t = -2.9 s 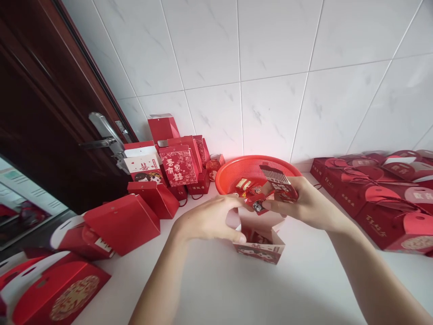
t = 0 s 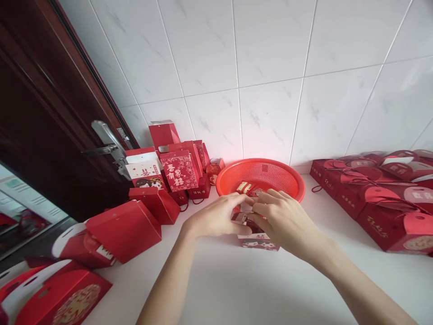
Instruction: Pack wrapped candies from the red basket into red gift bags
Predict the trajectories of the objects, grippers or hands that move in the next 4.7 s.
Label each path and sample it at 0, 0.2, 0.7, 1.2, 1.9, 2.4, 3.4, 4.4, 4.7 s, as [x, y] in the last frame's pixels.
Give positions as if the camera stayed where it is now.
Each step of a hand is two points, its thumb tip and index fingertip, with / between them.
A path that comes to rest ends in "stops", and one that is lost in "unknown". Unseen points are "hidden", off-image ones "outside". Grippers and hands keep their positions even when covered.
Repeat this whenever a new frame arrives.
dark red snack packet with striped edge: [246, 217] [247, 217] [260, 206] [259, 216] hidden hidden hidden hidden hidden
left hand: [251, 232]/[257, 208] [253, 232]/[258, 207] [253, 225]/[254, 215] [252, 226]/[255, 202] [253, 227]/[257, 207] [254, 224]/[259, 210] [254, 217]/[260, 215] [252, 212]/[258, 201] [257, 217]/[262, 201]
right hand: [252, 213]/[250, 224] [255, 210]/[251, 221] [260, 193]/[268, 212] [266, 203]/[256, 209] [259, 211]/[255, 222] [262, 213]/[255, 222] [275, 211]/[269, 199] [278, 211]/[276, 213] [276, 216]/[268, 213]

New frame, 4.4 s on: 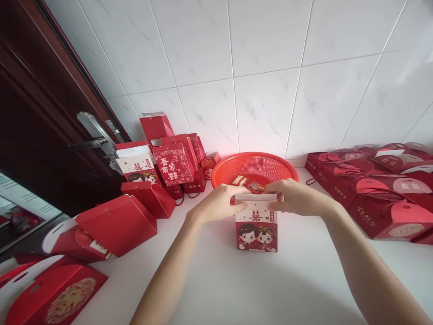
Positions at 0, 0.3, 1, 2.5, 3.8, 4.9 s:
red and white gift bag with cartoon couple: [256, 226] [256, 226] [255, 224] [256, 227] [253, 225] [261, 216]
left hand: [247, 204]/[252, 194] [251, 209]/[257, 193] [246, 205]/[256, 204] [247, 214]/[265, 203] [248, 212]/[243, 220] [247, 192]/[248, 172]
right hand: [272, 203]/[270, 205] [270, 207]/[263, 205] [269, 205]/[268, 208] [264, 203]/[257, 203] [265, 205]/[262, 207] [270, 178]/[277, 186]

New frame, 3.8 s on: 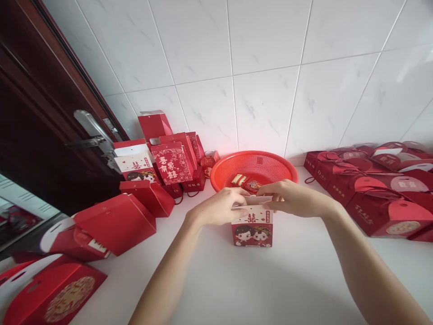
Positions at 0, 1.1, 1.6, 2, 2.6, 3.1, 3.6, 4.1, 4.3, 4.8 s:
red and white gift bag with cartoon couple: [252, 225] [261, 216] [258, 214] [258, 218] [272, 232] [264, 232] stops
left hand: [248, 212]/[243, 220] [246, 191]/[247, 171] [245, 190]/[244, 169] [249, 185]/[251, 175] [261, 208]/[257, 189] [255, 212]/[256, 199] [254, 215]/[257, 206] [251, 207]/[250, 201] [251, 213]/[251, 209] [248, 215]/[250, 210]
right hand: [264, 204]/[261, 206] [269, 177]/[276, 185] [265, 189]/[264, 186] [266, 186]/[258, 181] [270, 194]/[275, 201] [269, 204]/[266, 202] [268, 209]/[267, 209] [267, 204]/[269, 211] stops

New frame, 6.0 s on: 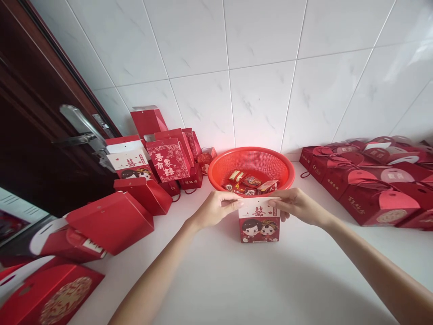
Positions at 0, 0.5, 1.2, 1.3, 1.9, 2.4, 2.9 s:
left hand: [245, 204]/[247, 204] [245, 207]/[248, 204] [246, 195]/[249, 193] [246, 197]/[248, 193] [256, 216]/[263, 205] [254, 216]/[264, 205] [254, 218]/[261, 209]
right hand: [268, 203]/[268, 210] [269, 206]/[266, 211] [272, 198]/[268, 207] [273, 196]/[272, 210] [275, 194]/[270, 208] [272, 197]/[267, 209] [270, 198]/[262, 209]

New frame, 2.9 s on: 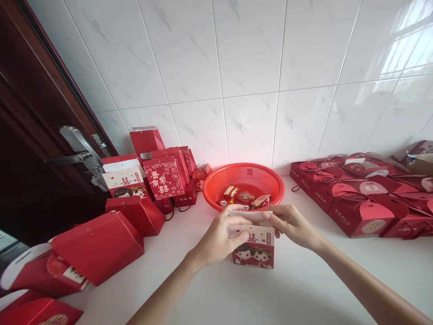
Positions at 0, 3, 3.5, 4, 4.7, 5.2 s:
red floral gift bag with Chinese characters: [164, 177] [164, 177] [164, 177] [169, 181] [257, 257] [265, 263]

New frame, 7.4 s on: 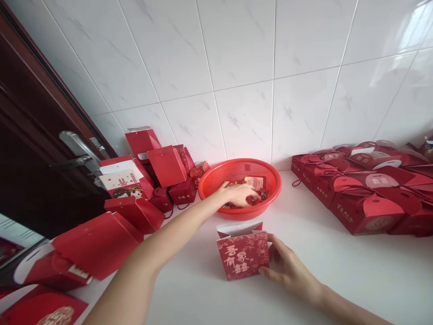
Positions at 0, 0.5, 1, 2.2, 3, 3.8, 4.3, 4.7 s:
left hand: [246, 204]/[258, 201] [230, 187]/[235, 182] unknown
right hand: [260, 267]/[255, 241] [261, 267]/[255, 242] [261, 266]/[255, 240] [262, 268]/[255, 241] [278, 225]/[271, 216] [241, 166]/[242, 173] [239, 177]/[240, 174] [245, 169]/[249, 170]

